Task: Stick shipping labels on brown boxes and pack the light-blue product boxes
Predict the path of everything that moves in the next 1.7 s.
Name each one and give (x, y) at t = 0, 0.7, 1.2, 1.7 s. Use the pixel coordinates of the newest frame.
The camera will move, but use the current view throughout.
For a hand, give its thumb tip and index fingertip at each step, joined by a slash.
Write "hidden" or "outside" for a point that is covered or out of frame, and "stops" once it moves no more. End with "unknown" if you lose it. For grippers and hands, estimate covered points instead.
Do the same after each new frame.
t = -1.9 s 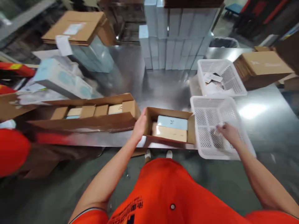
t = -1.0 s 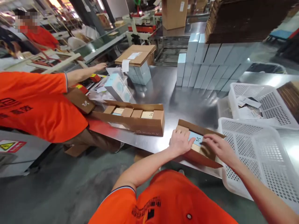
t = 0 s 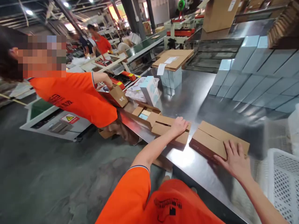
small brown packing carton: (219, 143) (212, 141) (210, 135) (206, 131)
left hand: (189, 124)/(185, 125) (198, 128)/(195, 118) (176, 112)/(177, 106) (155, 109)/(152, 106)

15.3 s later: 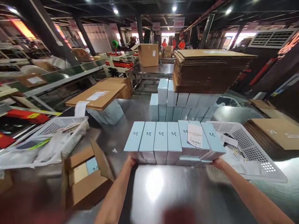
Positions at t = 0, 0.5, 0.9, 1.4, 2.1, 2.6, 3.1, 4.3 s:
strip of white shipping labels: (195, 136) (199, 131) (198, 136) outside outside outside outside outside
right hand: (204, 148)/(204, 152) (224, 138)/(220, 141) (204, 134)/(203, 136) unknown

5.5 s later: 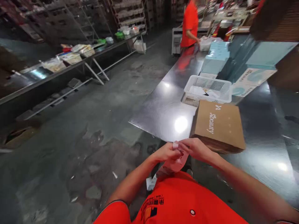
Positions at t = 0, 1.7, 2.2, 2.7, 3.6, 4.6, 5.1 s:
strip of white shipping labels: (177, 159) (203, 144) (182, 140) (182, 142) (183, 148) (171, 155) (163, 136)
flattened brown Sbeauty carton: (220, 123) (220, 123) (201, 123) (182, 120) (226, 137) stops
white shipping label: hidden (212, 125) (192, 125) (177, 123) (220, 136) stops
white shipping label: hidden hidden hidden hidden (180, 128) (175, 120) (178, 121)
left hand: (184, 155)/(181, 156) (207, 138)/(203, 136) (186, 136)/(179, 128) unknown
right hand: (181, 141)/(185, 148) (213, 121)/(213, 116) (219, 122)/(209, 124) (196, 123)/(198, 120) (186, 141)/(180, 134) (177, 119)/(178, 112) (189, 116)/(194, 112)

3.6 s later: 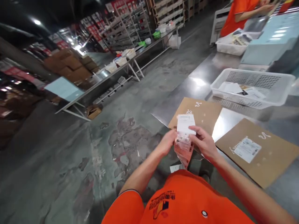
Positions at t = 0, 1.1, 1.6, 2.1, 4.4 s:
strip of white shipping labels: (184, 142) (178, 149) (174, 131) (194, 146) (169, 137)
flattened brown Sbeauty carton: (199, 116) (199, 116) (195, 119) (259, 148) hidden
white shipping label: (186, 123) (191, 119) (193, 120) (255, 152) hidden
left hand: (179, 127)/(183, 131) (175, 151)/(174, 154) (173, 131)/(176, 132) (193, 146)/(189, 150) (160, 129)/(157, 125)
right hand: (189, 137)/(186, 130) (192, 117)/(195, 111) (206, 117)/(214, 113) (252, 142)/(270, 137) (172, 149)/(172, 153)

